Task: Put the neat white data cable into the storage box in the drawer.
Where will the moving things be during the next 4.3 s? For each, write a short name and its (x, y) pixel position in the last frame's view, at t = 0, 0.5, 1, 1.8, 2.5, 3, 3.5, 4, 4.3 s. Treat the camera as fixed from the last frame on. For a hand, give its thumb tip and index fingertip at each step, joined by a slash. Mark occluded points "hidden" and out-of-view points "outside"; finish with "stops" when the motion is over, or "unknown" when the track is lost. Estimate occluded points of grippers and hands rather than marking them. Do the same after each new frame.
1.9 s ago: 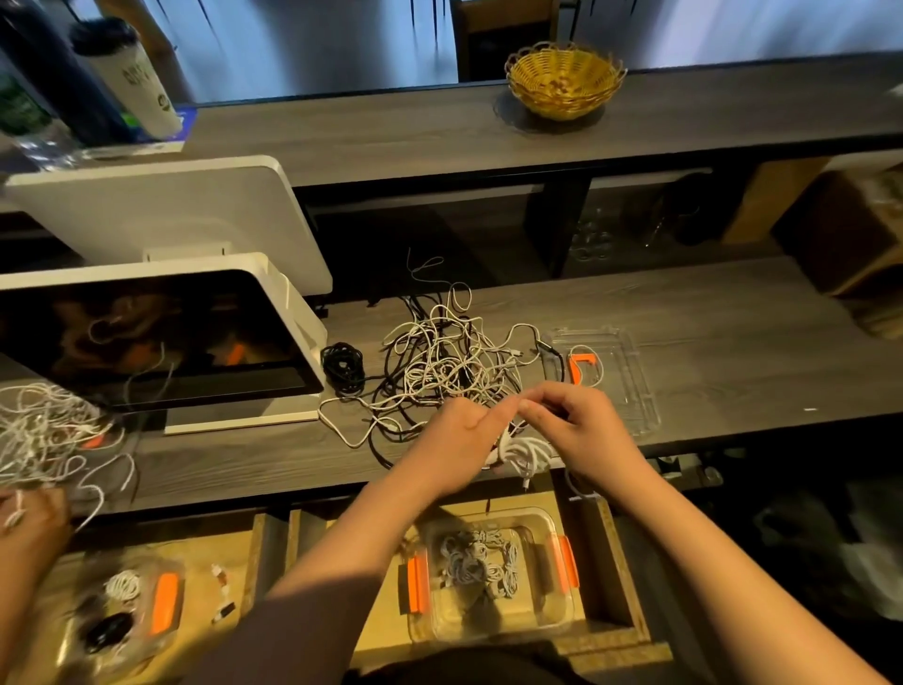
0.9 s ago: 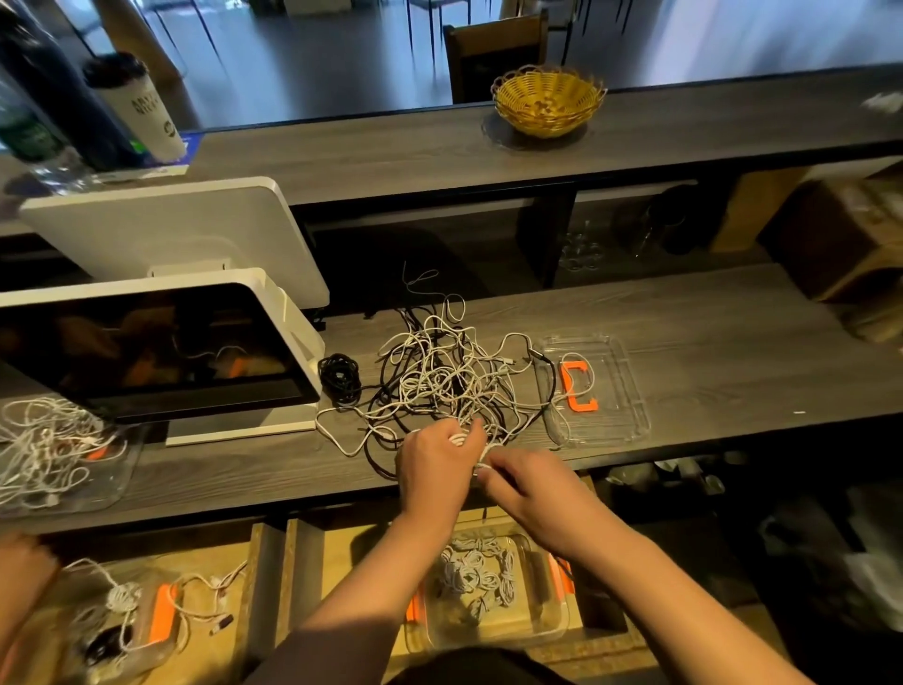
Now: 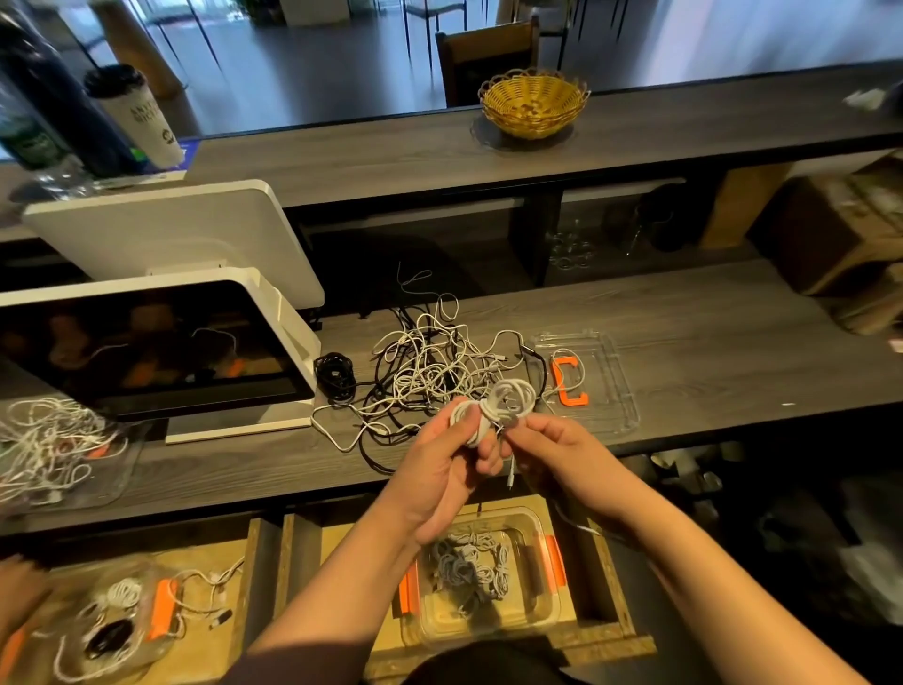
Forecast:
coiled white data cable: (492, 410) (498, 432) (513, 466) (482, 393) (534, 462) (492, 400) (493, 407) (503, 416) (511, 418)
left hand: (486, 409)/(497, 416) (492, 427)/(490, 431) (518, 470)/(522, 468) (468, 405)/(474, 400) (520, 460)/(527, 455) (478, 419)/(488, 406) (479, 412)/(480, 410) (509, 417)/(497, 395) (508, 410)/(507, 392)
right hand: (502, 425)/(496, 450) (503, 459)/(509, 483) (526, 443)/(524, 441) (505, 440)/(504, 462) (536, 429)/(536, 425) (510, 437)/(491, 434) (506, 438)/(491, 423) (529, 412)/(511, 373) (533, 410)/(511, 389)

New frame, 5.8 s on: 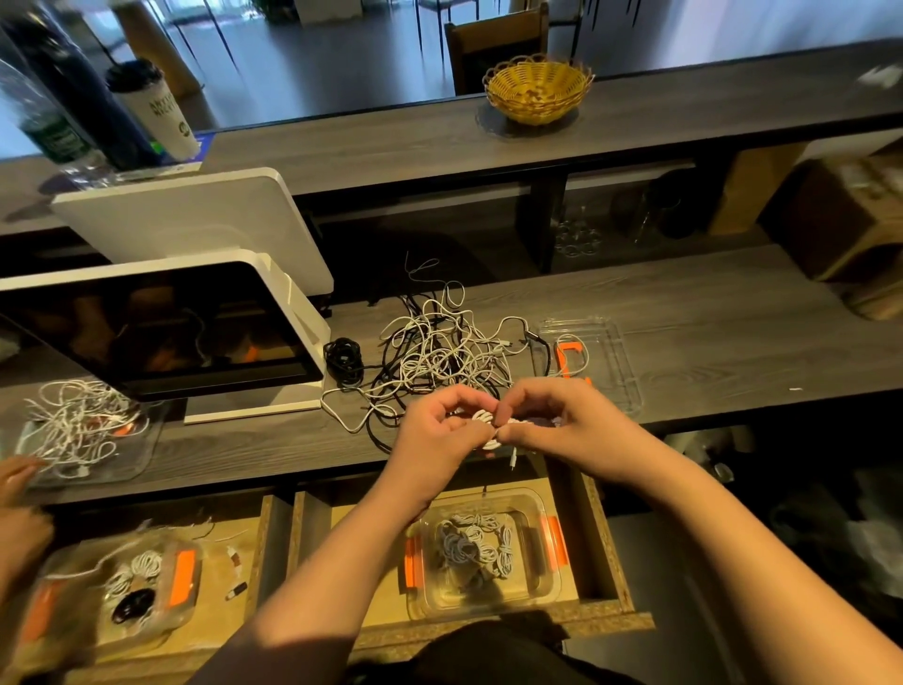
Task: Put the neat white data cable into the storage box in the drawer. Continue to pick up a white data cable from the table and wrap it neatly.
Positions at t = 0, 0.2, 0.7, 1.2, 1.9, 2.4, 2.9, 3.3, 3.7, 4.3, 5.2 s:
coiled white data cable: (494, 428) (515, 416) (516, 400) (512, 406) (488, 407) (506, 414) (507, 416) (498, 413) (497, 438) (469, 523) (480, 525)
left hand: (492, 430)/(497, 410) (499, 421)/(502, 395) (495, 418)/(510, 393) (489, 391)/(498, 390) (445, 375)/(448, 381) (490, 393)/(509, 400) (480, 398)/(495, 402) (477, 410)/(488, 404) (486, 436)/(477, 417) (454, 522)/(445, 518) (522, 438)/(518, 425)
right hand: (500, 434)/(497, 419) (509, 429)/(508, 400) (511, 412)/(512, 395) (504, 413)/(508, 416) (491, 406)/(491, 429) (499, 415)/(498, 432) (505, 412)/(516, 424) (489, 416)/(499, 419) (491, 443)/(495, 440) (473, 528)/(480, 512) (551, 398)/(556, 386)

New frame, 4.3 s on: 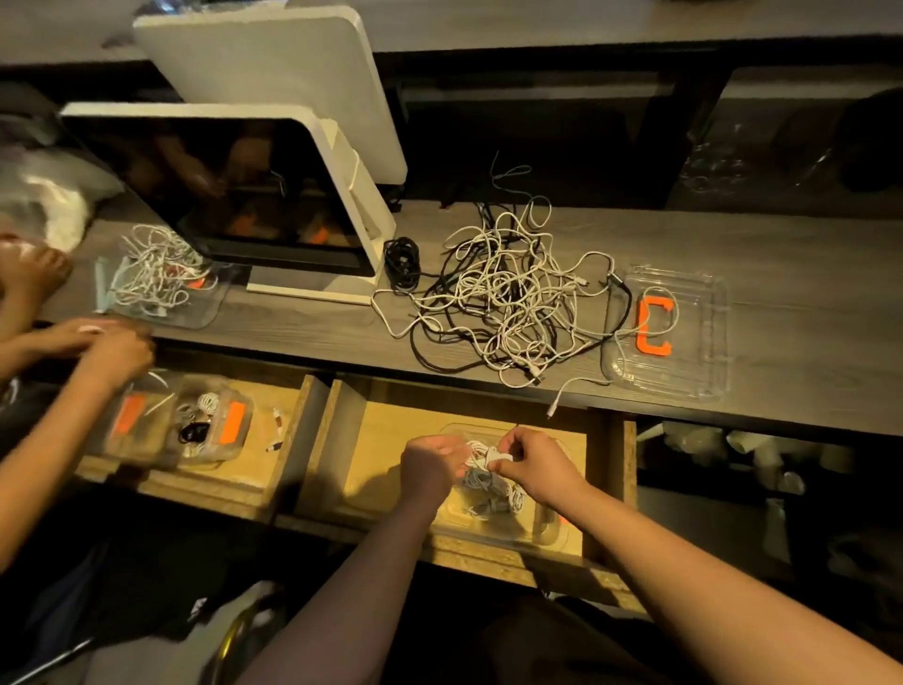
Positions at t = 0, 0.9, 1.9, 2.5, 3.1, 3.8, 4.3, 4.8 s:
long white data cable: (600, 370) (599, 360) (603, 309) (571, 328) (565, 334) (557, 352) (567, 307) (537, 283)
left hand: (470, 454)/(462, 447) (567, 391)/(567, 376) (583, 316)/(578, 344) (535, 296)/(545, 329) (504, 278)/(563, 266) (552, 261)/(584, 287) (584, 318)/(580, 351) (527, 284)/(552, 309)
right hand: (487, 467)/(499, 453) (614, 357)/(625, 344) (603, 304)/(599, 336) (593, 345)/(585, 376) (597, 348)/(590, 392) (560, 369)/(533, 342) (554, 319)/(571, 313) (593, 292)/(590, 275)

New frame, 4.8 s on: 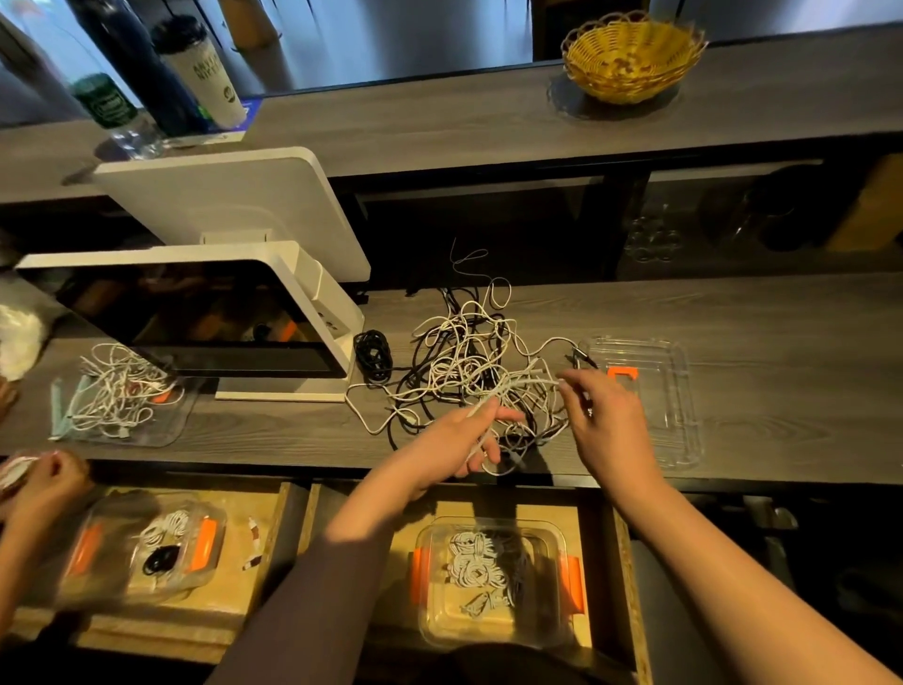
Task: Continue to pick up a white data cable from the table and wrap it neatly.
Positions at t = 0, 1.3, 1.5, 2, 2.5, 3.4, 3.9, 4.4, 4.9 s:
long white data cable: (505, 398) (481, 409) (479, 403) (459, 397) (491, 428) (508, 451) (488, 418) (451, 387) (485, 400)
left hand: (496, 394)/(524, 411) (450, 358)/(491, 343) (442, 352)/(485, 338) (419, 350)/(457, 334) (488, 368)/(522, 411) (520, 415)/(539, 453) (449, 375)/(505, 368) (408, 350)/(453, 326) (477, 345)/(511, 361)
right hand: (560, 392)/(555, 375) (502, 461)/(491, 433) (494, 461)/(493, 432) (483, 459)/(482, 481) (486, 450)/(489, 457) (525, 407)/(554, 411) (543, 419)/(541, 421) (517, 432)/(507, 432) (510, 423)/(513, 439)

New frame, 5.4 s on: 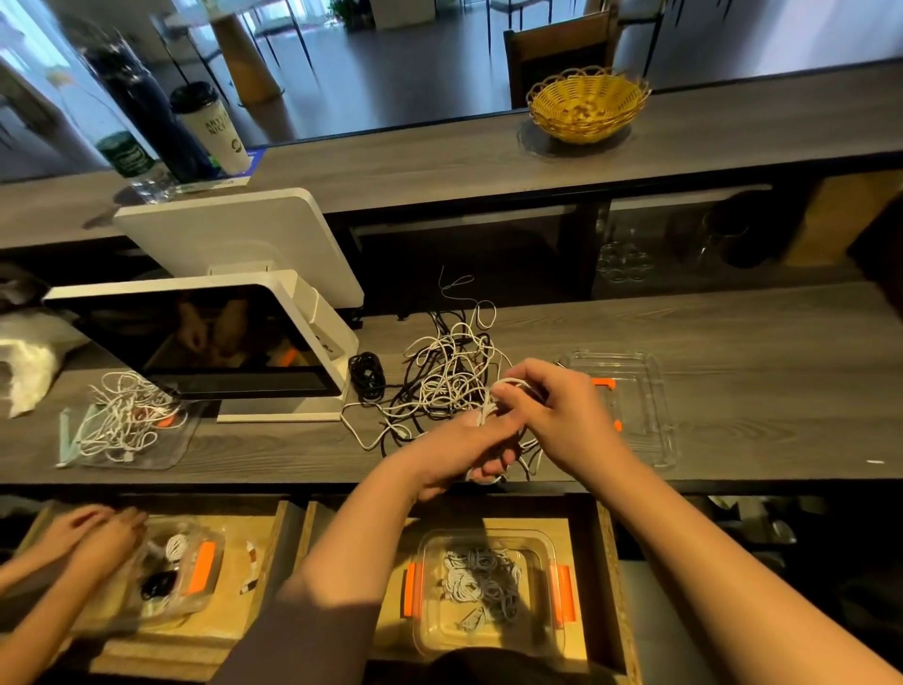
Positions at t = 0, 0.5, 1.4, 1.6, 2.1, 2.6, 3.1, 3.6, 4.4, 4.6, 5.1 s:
long white data cable: (497, 410) (506, 431) (516, 436) (517, 439) (507, 462) (511, 472) (520, 475) (522, 459) (492, 463) (491, 472) (488, 460)
left hand: (526, 399)/(525, 426) (499, 389)/(535, 383) (479, 403)/(534, 393) (488, 409)/(543, 404) (498, 445)/(521, 426) (478, 426)/(499, 460) (504, 413)/(501, 464) (499, 403)/(500, 458) (484, 414)/(477, 457) (493, 416)/(479, 461) (474, 423)/(477, 499)
right hand: (496, 386)/(495, 392) (525, 392)/(526, 396) (498, 494)/(488, 493) (499, 501)/(493, 493) (505, 507)/(505, 497) (508, 514)/(498, 497) (516, 495)/(512, 498) (544, 447)/(536, 465) (490, 456)/(492, 465) (489, 440)/(496, 446) (495, 442)/(488, 448)

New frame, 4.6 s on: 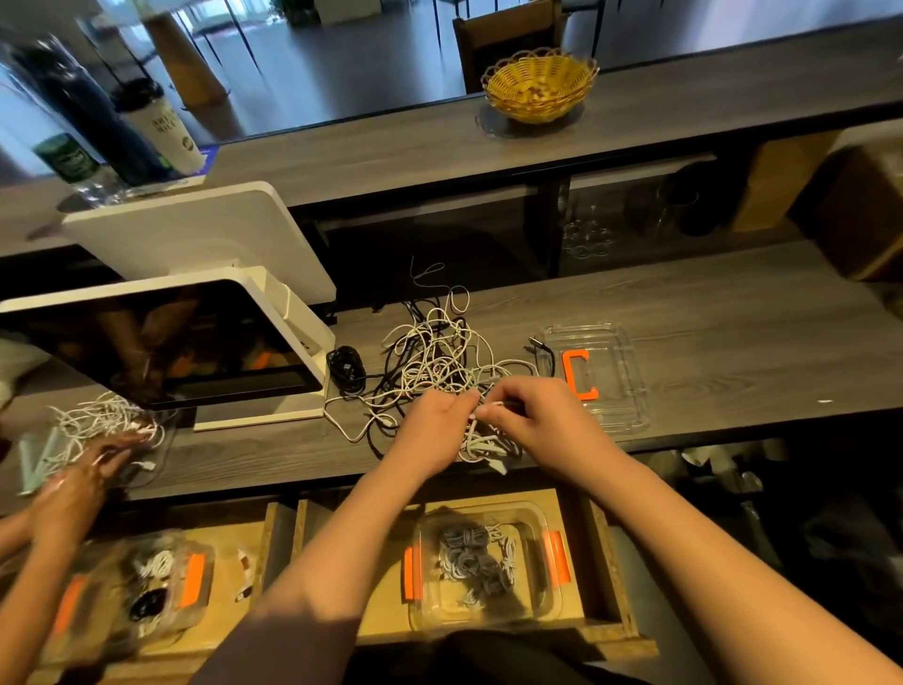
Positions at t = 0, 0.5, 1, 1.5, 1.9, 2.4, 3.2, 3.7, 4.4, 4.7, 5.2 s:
long white data cable: (480, 439) (476, 427) (432, 401) (448, 420) (461, 383) (440, 375) (457, 389) (464, 404) (461, 384) (459, 393) (459, 426)
left hand: (477, 387)/(467, 430) (459, 390)/(468, 464) (412, 372)/(425, 426) (442, 384)/(429, 435) (445, 379)/(457, 399) (434, 374)/(438, 382) (467, 394)/(465, 385) (467, 403)/(463, 386) (449, 386)/(450, 366) (444, 394)/(456, 378) (459, 406)/(449, 432)
right hand: (475, 408)/(482, 414) (480, 412)/(475, 417) (429, 450)/(438, 468) (443, 395)/(446, 395) (469, 386)/(467, 401) (449, 390)/(441, 388) (469, 367)/(465, 385) (472, 381)/(468, 410) (477, 383)/(470, 375) (477, 395)/(466, 392) (477, 427)/(467, 427)

